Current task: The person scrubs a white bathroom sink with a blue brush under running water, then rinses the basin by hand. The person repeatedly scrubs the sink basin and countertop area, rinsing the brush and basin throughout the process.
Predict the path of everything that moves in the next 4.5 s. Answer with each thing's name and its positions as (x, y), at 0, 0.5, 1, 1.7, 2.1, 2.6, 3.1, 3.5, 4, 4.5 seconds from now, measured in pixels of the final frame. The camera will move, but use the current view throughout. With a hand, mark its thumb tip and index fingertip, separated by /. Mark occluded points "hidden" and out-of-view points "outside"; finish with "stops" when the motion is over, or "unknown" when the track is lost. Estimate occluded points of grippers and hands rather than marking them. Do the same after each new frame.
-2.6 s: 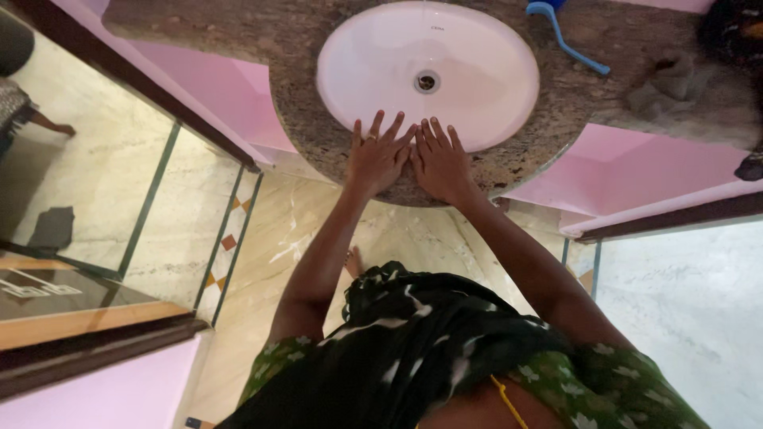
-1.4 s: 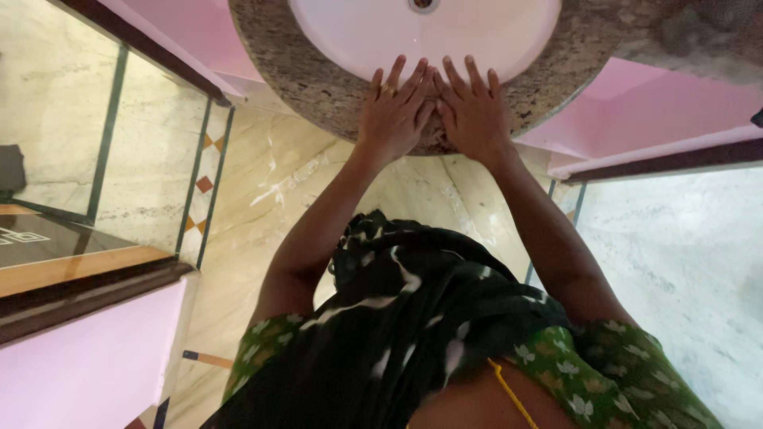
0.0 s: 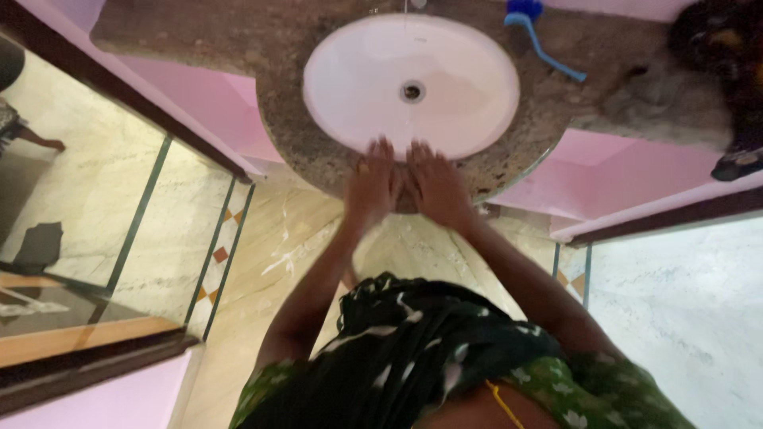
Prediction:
left hand: (406, 179)/(393, 146) (441, 162)/(420, 123) (433, 194)/(412, 151) (400, 172)/(377, 134) (397, 215)/(370, 171) (408, 228)/(378, 179) (429, 189)/(402, 146) (459, 174)/(435, 133) (401, 171)/(390, 138) (308, 117)/(268, 97)
right hand: (409, 185)/(411, 153) (434, 160)/(436, 128) (424, 188)/(421, 151) (389, 173)/(387, 138) (383, 215)/(382, 176) (393, 226)/(389, 183) (414, 191)/(413, 155) (443, 177)/(446, 141) (525, 149)/(533, 123) (433, 199)/(434, 165)

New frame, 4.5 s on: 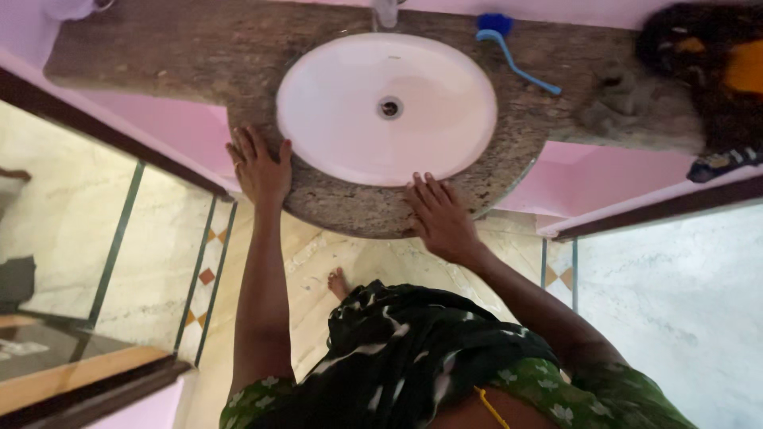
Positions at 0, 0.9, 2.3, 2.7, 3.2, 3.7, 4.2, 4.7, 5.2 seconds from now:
blue scrub brush: (509, 60) (489, 81) (375, 64) (343, 142) (345, 98) (339, 106) (539, 118) (568, 103) (550, 87)
left hand: (289, 143)/(247, 126) (307, 117)/(273, 83) (327, 133)/(306, 91) (312, 111)/(293, 77) (311, 108)/(281, 73) (313, 107)/(284, 72) (324, 107)/(301, 72) (330, 109)/(307, 72) (331, 110)/(310, 77)
right hand: (418, 216)/(417, 183) (500, 89)/(506, 85) (391, 69)/(399, 83) (356, 139)/(368, 151) (349, 100)/(366, 110) (343, 109)/(361, 119) (514, 92)/(539, 92) (561, 106)/(579, 111) (541, 92)/(560, 97)

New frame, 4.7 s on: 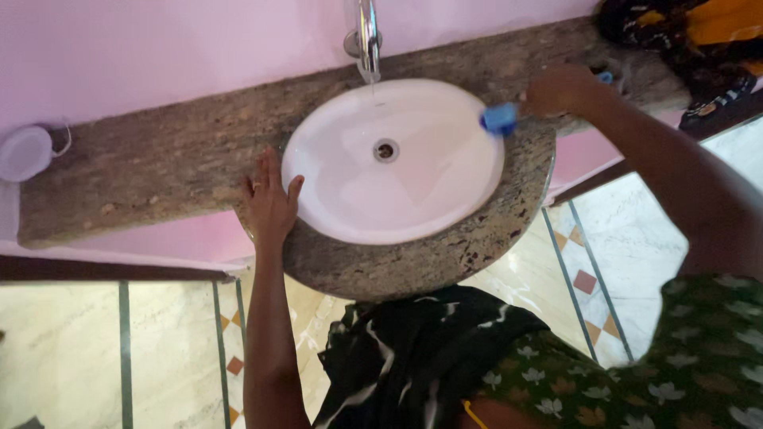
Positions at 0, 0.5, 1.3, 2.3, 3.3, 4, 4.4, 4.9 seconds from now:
blue scrub brush: (527, 107) (506, 95) (467, 81) (457, 80) (456, 184) (429, 142) (379, 200) (340, 187)
left hand: (301, 176)/(267, 148) (302, 177)/(272, 151) (298, 176)/(270, 154) (296, 174)/(272, 154) (321, 197)/(288, 171) stops
right hand: (519, 108)/(536, 107) (495, 99)/(514, 97) (458, 87)/(474, 85) (447, 83)/(463, 70) (436, 193)/(454, 188) (413, 138)/(424, 140) (373, 197)/(395, 194) (352, 186)/(360, 186)

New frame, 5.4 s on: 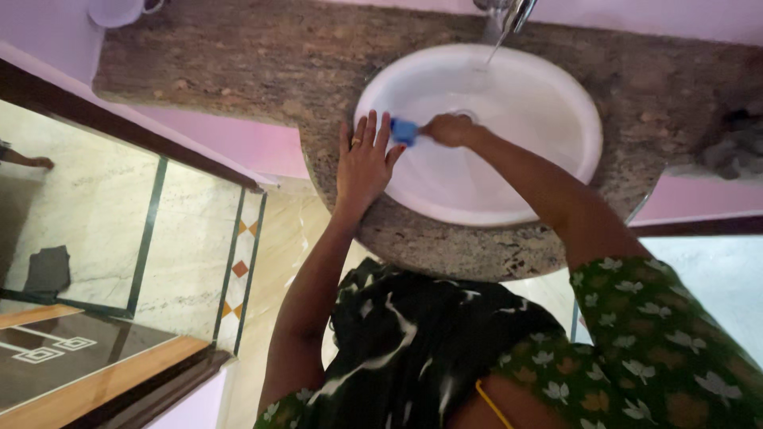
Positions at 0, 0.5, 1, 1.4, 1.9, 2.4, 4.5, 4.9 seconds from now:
blue scrub brush: (424, 131) (427, 128) (435, 124) (492, 108) (568, 104) (441, 187) (436, 72) (443, 194)
left hand: (404, 147)/(386, 112) (404, 147)/(386, 112) (406, 148)/(389, 115) (399, 144)/(383, 112) (409, 138)/(396, 107) (397, 131)/(370, 95) (385, 129)/(355, 99) (392, 135)/(350, 99)
right hand: (433, 135)/(431, 136) (438, 131)/(448, 134) (450, 135)/(452, 136) (481, 112)/(489, 117) (542, 159)/(550, 153) (442, 185)/(458, 199) (435, 82)/(433, 76) (439, 198)/(472, 198)

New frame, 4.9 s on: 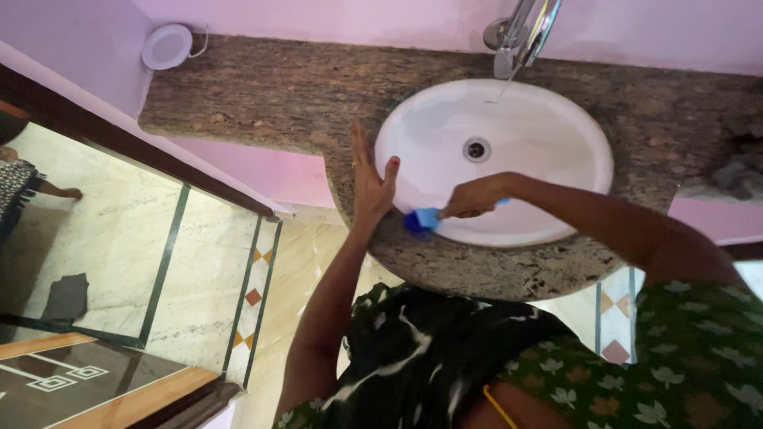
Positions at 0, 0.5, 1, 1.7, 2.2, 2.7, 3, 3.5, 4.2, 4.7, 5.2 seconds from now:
blue scrub brush: (446, 213) (616, 95) (616, 190) (433, 106) (492, 138) (505, 113) (518, 117) (563, 144) (547, 201) (559, 196) (558, 201)
left hand: (396, 157)/(357, 126) (407, 153)/(377, 123) (406, 154)/(386, 133) (438, 97)/(453, 105) (504, 130)/(503, 125) (505, 124)/(503, 118) (525, 116)/(520, 110) (572, 146)/(565, 146) (548, 201)/(540, 203) (562, 201)/(554, 203) (555, 202)/(546, 205)
right hand: (443, 217)/(474, 217) (589, 102)/(620, 101) (604, 191)/(615, 187) (477, 78)/(475, 84) (510, 100)/(501, 100) (534, 82)/(536, 73) (606, 61)/(601, 58) (627, 191)/(622, 182) (655, 194)/(657, 188) (666, 200)/(662, 195) (666, 199)/(660, 194)

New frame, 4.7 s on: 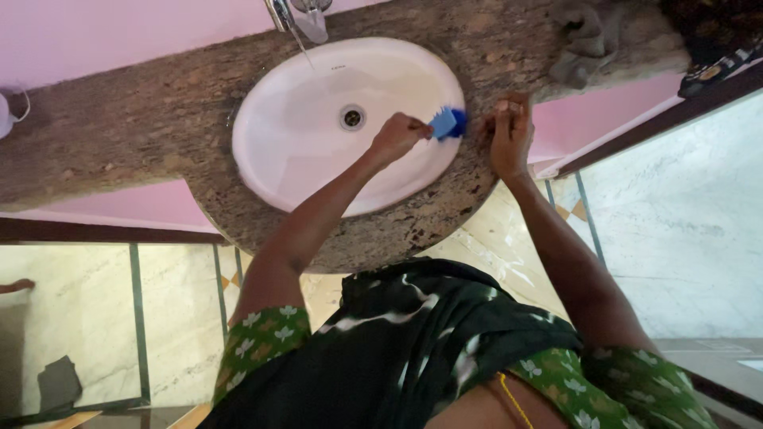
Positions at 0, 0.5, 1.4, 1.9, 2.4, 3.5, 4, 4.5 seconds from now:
blue scrub brush: (426, 131) (428, 136) (378, 132) (396, 115) (403, 155) (390, 135) (327, 120) (382, 51)
left hand: (428, 136)/(426, 139) (424, 138)/(421, 143) (374, 137)/(375, 133) (341, 148)/(331, 130) (258, 171)/(228, 158) (247, 168)/(220, 153) (250, 169)/(222, 150) (253, 167)/(233, 154)
right hand: (504, 100)/(501, 97) (507, 100)/(502, 96) (384, 146)/(384, 136) (404, 117)/(396, 112) (393, 156)/(402, 157) (383, 148)/(395, 137) (321, 124)/(329, 121) (366, 53)/(380, 58)

